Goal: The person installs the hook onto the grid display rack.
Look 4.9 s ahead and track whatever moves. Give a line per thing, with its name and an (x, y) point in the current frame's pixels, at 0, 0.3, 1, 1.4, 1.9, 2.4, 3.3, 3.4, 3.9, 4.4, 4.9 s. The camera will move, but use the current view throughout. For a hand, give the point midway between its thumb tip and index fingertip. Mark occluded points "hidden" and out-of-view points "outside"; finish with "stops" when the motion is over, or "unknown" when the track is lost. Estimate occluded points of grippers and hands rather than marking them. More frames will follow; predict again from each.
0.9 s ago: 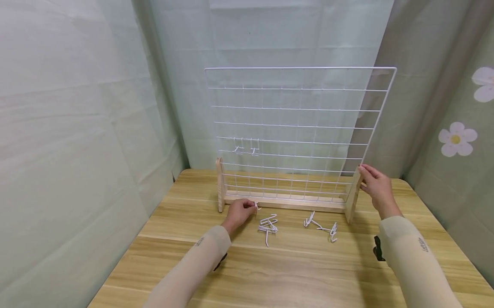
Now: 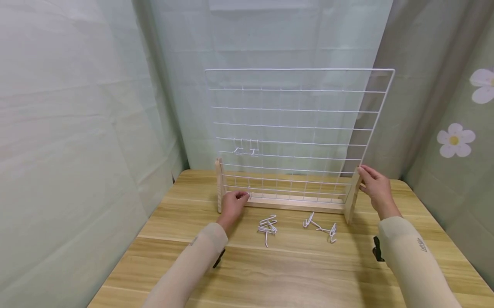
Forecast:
white wire hook: (249, 195) (247, 190) (240, 181) (236, 174) (236, 171) (237, 170) (239, 174) stops
left hand: (240, 196) (238, 193) (232, 183) (230, 176) (228, 172) (230, 172) (233, 176) (233, 178) (234, 182) (235, 188) (236, 191)

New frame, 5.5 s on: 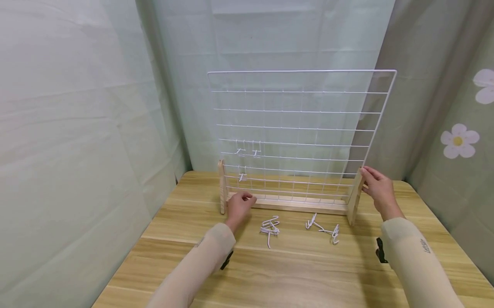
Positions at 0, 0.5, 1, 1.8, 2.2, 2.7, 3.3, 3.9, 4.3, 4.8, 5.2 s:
white wire hook: (271, 222) (271, 222) (271, 222) (271, 221) (270, 220) (272, 220) (269, 220) (269, 219) (266, 220) (266, 219) (261, 217)
left hand: (246, 199) (253, 209) (255, 220) (255, 219) (255, 216) (259, 222) (256, 222) (257, 223) (251, 221) (254, 224) (249, 222)

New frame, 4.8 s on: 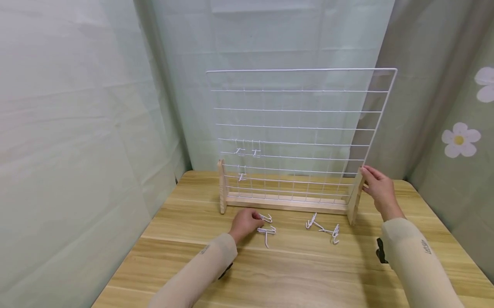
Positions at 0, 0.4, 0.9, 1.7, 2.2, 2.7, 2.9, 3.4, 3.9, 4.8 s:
white wire hook: (266, 219) (261, 217) (263, 219) (264, 219) (264, 219) (264, 218) (264, 217) (263, 215) (259, 211) (255, 203)
left hand: (254, 224) (249, 222) (252, 222) (254, 222) (254, 223) (254, 220) (254, 220) (254, 218) (252, 214) (249, 204)

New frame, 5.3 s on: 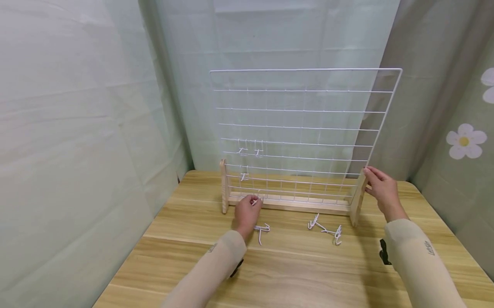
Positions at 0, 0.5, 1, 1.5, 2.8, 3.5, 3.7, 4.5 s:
white wire hook: (257, 200) (256, 197) (255, 193) (257, 186) (259, 175) stops
left hand: (252, 201) (250, 197) (248, 193) (250, 185) (251, 176) (254, 180) (254, 181) (253, 190)

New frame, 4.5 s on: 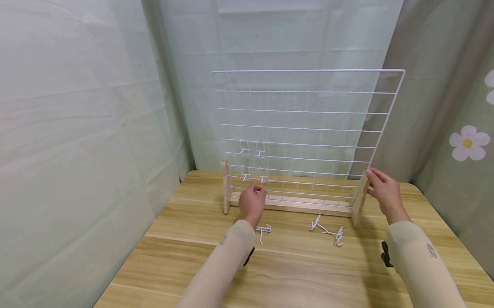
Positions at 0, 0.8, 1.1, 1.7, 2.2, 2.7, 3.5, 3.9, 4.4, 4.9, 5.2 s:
left hand: (254, 191) (247, 199) (245, 202) (243, 213) (247, 229) (252, 229) (252, 232) (253, 233) (253, 233) (254, 229) (257, 224)

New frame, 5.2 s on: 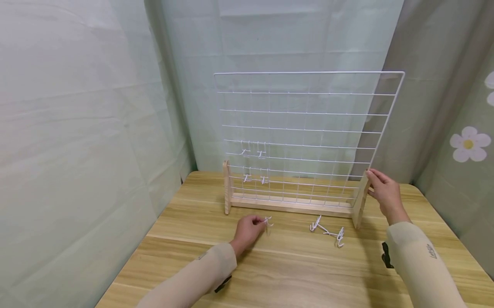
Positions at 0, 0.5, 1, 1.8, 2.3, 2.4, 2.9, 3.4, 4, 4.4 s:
white wire hook: (267, 222) (269, 215) (271, 213) (273, 206) (276, 203) (277, 202) (280, 197) (284, 186) (288, 175) (291, 169)
left hand: (258, 224) (261, 218) (263, 215) (265, 210) (268, 206) (269, 205) (274, 199) (277, 188) (279, 177) (282, 169)

